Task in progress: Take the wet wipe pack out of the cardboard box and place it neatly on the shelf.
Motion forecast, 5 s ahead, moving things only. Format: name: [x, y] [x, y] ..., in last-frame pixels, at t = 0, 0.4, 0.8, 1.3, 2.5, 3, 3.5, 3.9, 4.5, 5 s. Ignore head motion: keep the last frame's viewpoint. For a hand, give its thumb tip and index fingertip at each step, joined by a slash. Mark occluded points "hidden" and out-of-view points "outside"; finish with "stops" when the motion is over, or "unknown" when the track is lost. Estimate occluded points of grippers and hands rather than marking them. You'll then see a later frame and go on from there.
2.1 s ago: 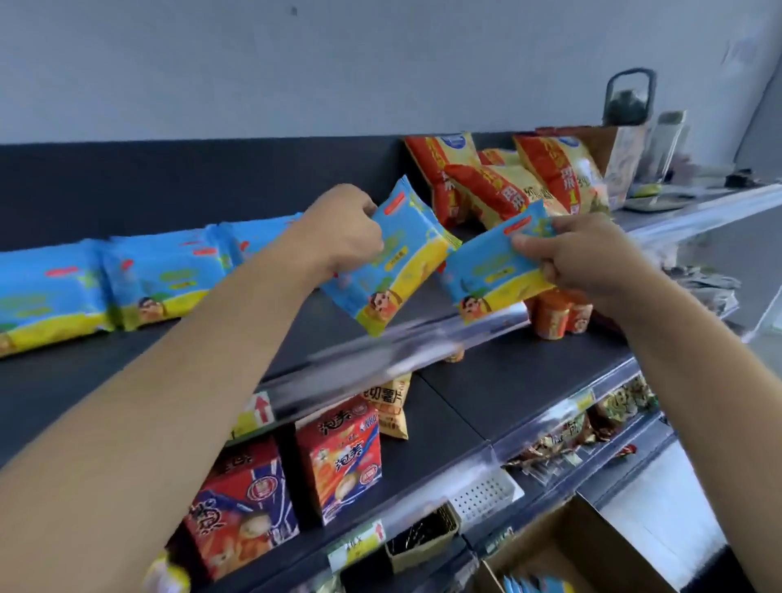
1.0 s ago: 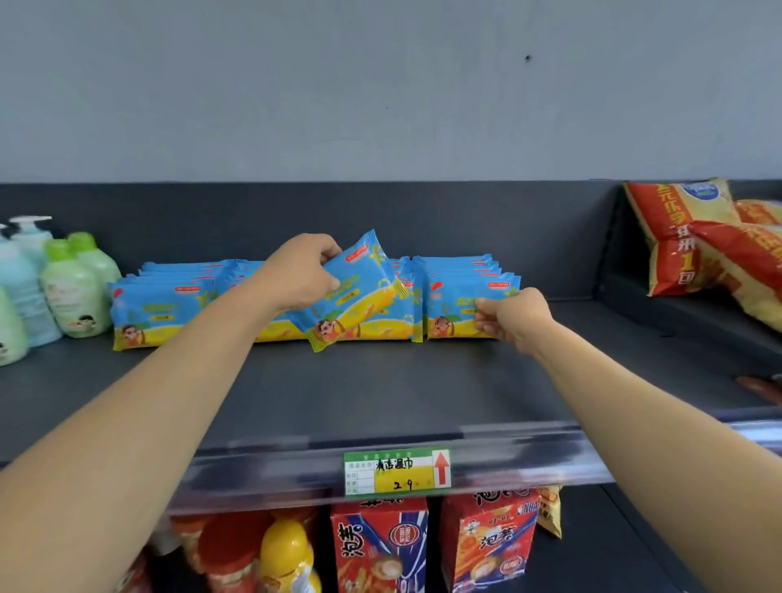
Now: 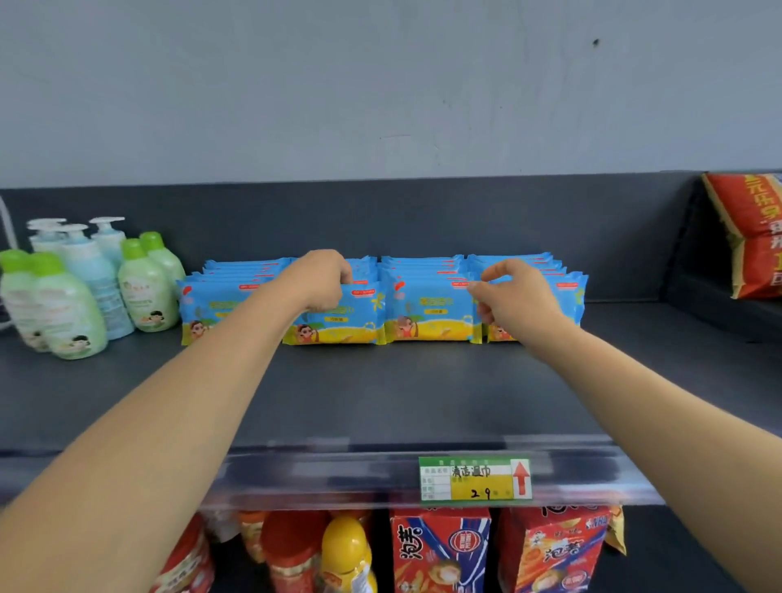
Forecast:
blue and yellow wet wipe pack: [332, 313] [316, 313] [318, 314] [328, 322] stops
left hand: [325, 292]/[347, 284] [308, 291]/[329, 284] [316, 292]/[335, 273] [333, 301]/[347, 250] outside unknown
right hand: [469, 281]/[480, 277] [437, 291]/[441, 287] [429, 294]/[432, 290] [459, 304]/[462, 299] outside outside outside outside outside outside

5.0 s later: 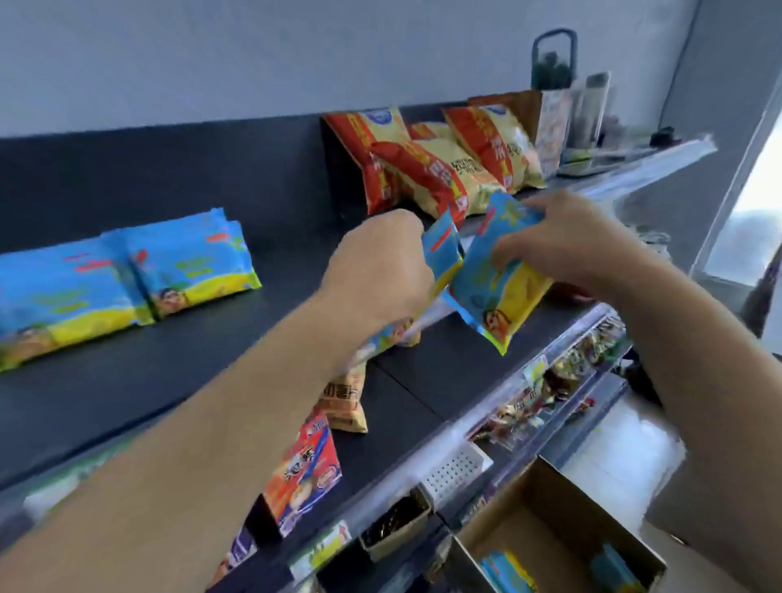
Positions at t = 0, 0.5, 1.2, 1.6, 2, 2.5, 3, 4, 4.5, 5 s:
blue and yellow wet wipe pack: [430, 267] outside outside outside outside outside stops
blue and yellow wet wipe pack: [501, 271] [21, 257] outside outside outside outside stops
blue and yellow wet wipe pack: [510, 571] [510, 571] [510, 571] [510, 571] [510, 571] [510, 571] [510, 571] [510, 571] [510, 571] [528, 557]
blue and yellow wet wipe pack: [616, 570] [616, 570] [616, 570] [616, 570] [616, 570] [616, 570] [616, 570] [616, 570] [603, 567] [594, 568]
left hand: [419, 259]/[414, 254] outside outside outside outside outside [60, 302]/[71, 276] [554, 523]/[553, 518] unknown
right hand: [492, 255]/[503, 248] [44, 260]/[36, 227] outside outside outside outside [118, 307]/[129, 293] [637, 541]/[626, 530] [617, 568]/[617, 562] [602, 566]/[597, 563]

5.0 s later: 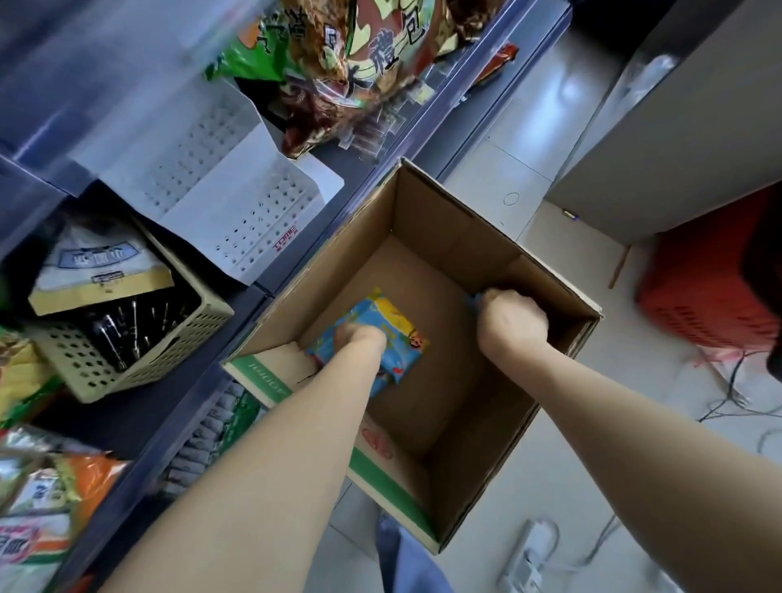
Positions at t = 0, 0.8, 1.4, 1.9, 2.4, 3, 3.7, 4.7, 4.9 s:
blue and yellow wet wipe pack: [484, 303] [547, 205] hidden hidden hidden hidden hidden hidden hidden
left hand: [387, 340]/[358, 336] [192, 172]/[175, 129] unknown
right hand: [497, 315]/[490, 308] [625, 203]/[615, 176] unknown

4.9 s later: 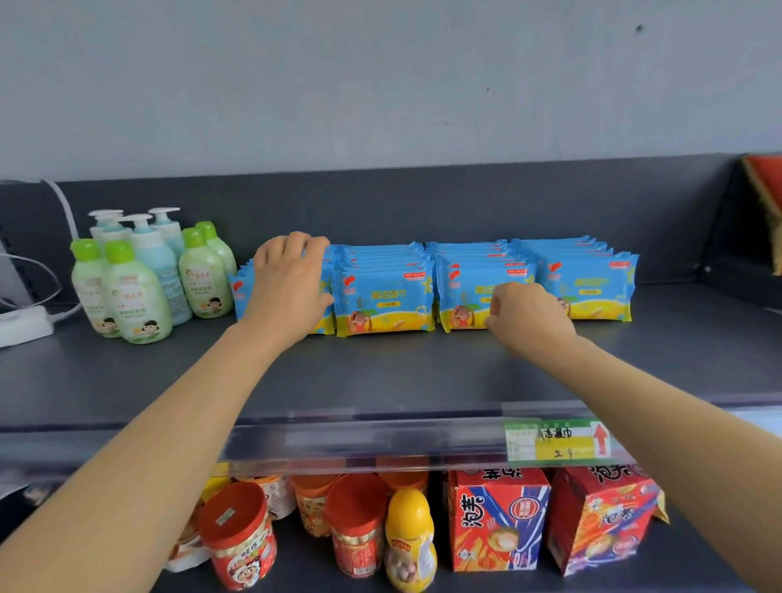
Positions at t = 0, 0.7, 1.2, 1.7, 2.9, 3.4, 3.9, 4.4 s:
blue and yellow wet wipe pack: outside outside outside outside outside outside [606, 296] [592, 293]
left hand: [330, 292]/[322, 239] outside outside outside outside outside [543, 244]/[562, 237] [554, 266]/[564, 259]
right hand: [505, 312]/[500, 309] outside outside outside outside outside [626, 304]/[626, 284] [616, 295]/[638, 272]

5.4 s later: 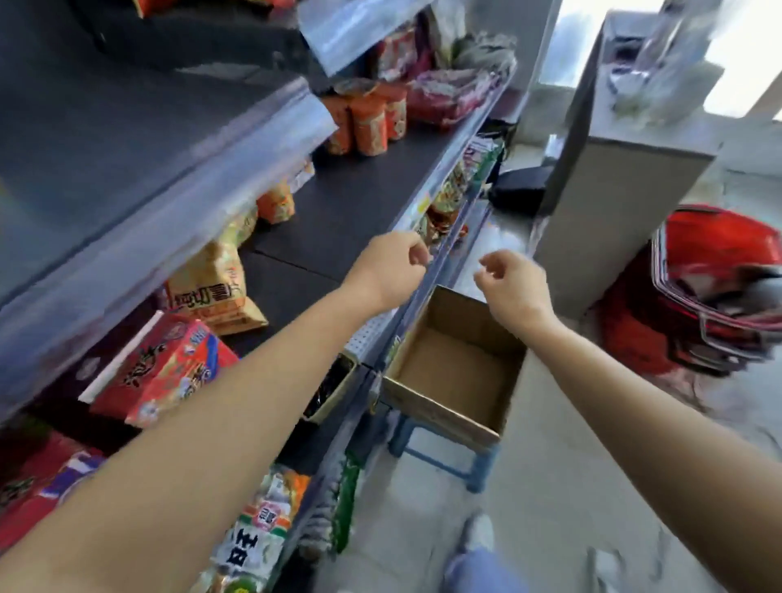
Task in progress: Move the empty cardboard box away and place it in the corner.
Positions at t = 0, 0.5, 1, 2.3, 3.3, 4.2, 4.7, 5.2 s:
open brown cardboard box: [455, 367] [472, 349] [461, 358] outside outside outside outside outside
left hand: [417, 263]/[425, 260] [433, 319]/[435, 315] [403, 340]/[402, 333] outside outside outside outside outside
right hand: [479, 270]/[479, 262] [537, 351]/[538, 355] [510, 390]/[514, 394] outside outside outside outside outside

